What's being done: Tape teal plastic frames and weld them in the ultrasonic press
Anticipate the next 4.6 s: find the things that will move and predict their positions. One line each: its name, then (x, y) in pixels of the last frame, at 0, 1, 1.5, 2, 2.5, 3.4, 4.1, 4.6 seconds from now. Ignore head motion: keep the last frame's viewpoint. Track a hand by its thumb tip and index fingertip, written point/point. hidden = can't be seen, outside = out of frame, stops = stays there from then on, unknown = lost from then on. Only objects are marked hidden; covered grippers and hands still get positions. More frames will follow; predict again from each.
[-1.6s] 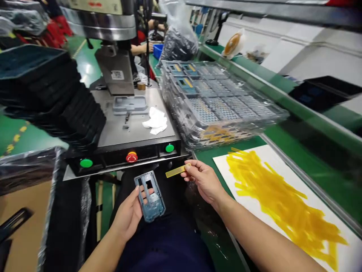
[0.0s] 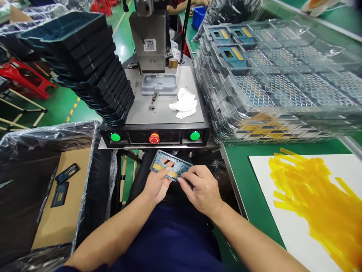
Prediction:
teal plastic frame: (171, 166) (164, 96) (163, 81) (162, 81) stops
yellow tape strip: (165, 171) (154, 99) (156, 83) (154, 83) (152, 83) (153, 76) hidden hidden
left hand: (171, 167)/(167, 158) (155, 178)/(157, 167) (151, 175)/(155, 166) (152, 174)/(155, 166) (154, 174)/(156, 167) (139, 164)/(137, 156) (150, 163)/(145, 153) (155, 175)/(151, 162)
right hand: (181, 178)/(181, 176) (165, 106)/(171, 89) (166, 86)/(166, 77) unknown

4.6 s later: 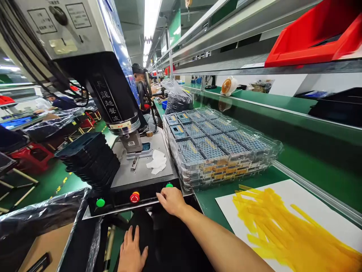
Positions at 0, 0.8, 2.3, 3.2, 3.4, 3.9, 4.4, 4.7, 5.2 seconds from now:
teal plastic frame: (140, 148) (140, 148) (134, 199) (150, 238) (152, 237) (148, 227) (145, 211) (182, 130) (189, 127)
yellow tape strip: hidden hidden (126, 209) (144, 233) (146, 231) (144, 222) (140, 203) (182, 125) (191, 124)
left hand: (141, 246)/(136, 226) (133, 233)/(127, 217) (129, 228)/(126, 215) (141, 230)/(140, 238) (146, 229)/(141, 227) (133, 217)/(135, 213) (122, 218)/(130, 217) (134, 231)/(136, 231) (133, 235)/(136, 232)
right hand: (159, 193)/(162, 200) (157, 191)/(162, 198) (135, 206)/(132, 206) (153, 230)/(152, 231) (153, 227)/(151, 228) (151, 235)/(143, 212) (154, 224)/(144, 197) (180, 141)/(188, 127) (187, 130)/(199, 124)

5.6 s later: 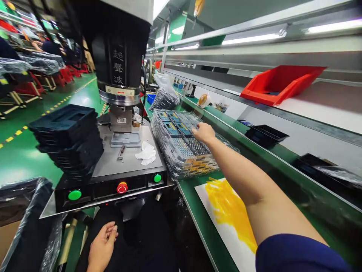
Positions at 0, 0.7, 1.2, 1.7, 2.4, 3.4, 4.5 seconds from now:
teal plastic frame: (63, 118) (63, 118) (63, 118) (63, 118) (68, 118) (135, 217) (123, 226)
yellow tape strip: hidden hidden hidden (153, 212) (142, 213) hidden (137, 210)
left hand: (118, 225)/(116, 224) (120, 229)/(117, 226) (120, 229)/(117, 227) (108, 219)/(107, 217) (75, 129)/(45, 120) (133, 247)/(133, 235) (115, 221)/(115, 226)
right hand: (192, 129)/(197, 128) (219, 183)/(217, 183) (219, 181)/(216, 183) (163, 214)/(159, 218) (149, 227)/(137, 218) (137, 231)/(145, 230) (141, 213)/(141, 210)

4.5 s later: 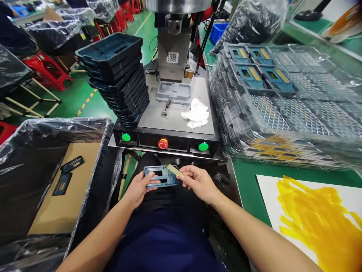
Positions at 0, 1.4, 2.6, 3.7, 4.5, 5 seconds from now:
teal plastic frame: (161, 177) (168, 175) (178, 103) hidden (177, 91) (177, 91)
yellow tape strip: (175, 171) (169, 183) (169, 107) hidden (171, 91) (171, 91)
left hand: (154, 171)/(154, 174) (168, 181)/(165, 172) (149, 171)/(149, 171) (147, 170)/(150, 169) (142, 167)/(141, 164) (143, 153)/(135, 141)
right hand: (179, 176)/(179, 172) (178, 183)/(173, 179) (177, 113)/(183, 97) unknown

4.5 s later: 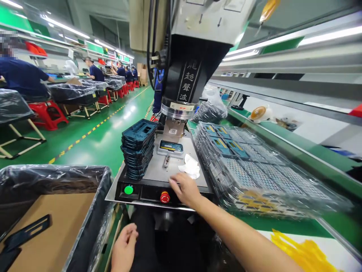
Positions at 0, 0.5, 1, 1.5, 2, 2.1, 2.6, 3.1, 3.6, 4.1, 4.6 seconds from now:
teal plastic frame: (171, 147) (171, 147) (171, 147) (171, 147) (171, 147) (171, 147) (170, 146) (172, 186) (171, 242) (170, 236) (167, 234)
yellow tape strip: (169, 149) (169, 149) hidden hidden hidden hidden (167, 148) (168, 193) (173, 238) (171, 231) (164, 231)
left hand: (138, 228)/(136, 224) (143, 208)/(136, 194) (148, 232)/(146, 219) (148, 230)/(146, 218) (148, 230)/(147, 218) (147, 230)/(146, 218) (146, 230)/(145, 218) (147, 235)/(140, 217) (166, 240)/(164, 240) (168, 231)/(163, 231) (173, 239)/(156, 214)
right hand: (172, 179)/(171, 179) (196, 198)/(194, 205) (197, 201)/(194, 206) (196, 197)/(193, 201) (178, 157)/(179, 155) (175, 153)/(178, 150) (171, 149)/(171, 151) (176, 198)/(174, 196) (176, 239)/(177, 240) (176, 231)/(173, 226) (178, 243)/(168, 223)

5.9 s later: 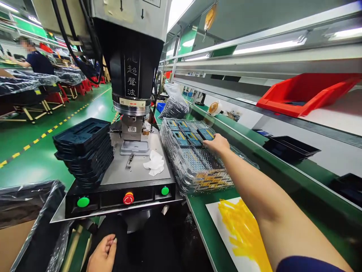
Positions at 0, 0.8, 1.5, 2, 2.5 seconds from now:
left hand: (116, 238)/(115, 237) (118, 241)/(116, 239) (117, 243)/(114, 240) (115, 242)/(118, 236) (96, 232)/(97, 227)
right hand: (204, 141)/(212, 138) (219, 141)/(221, 140) (232, 205)/(227, 201) unknown

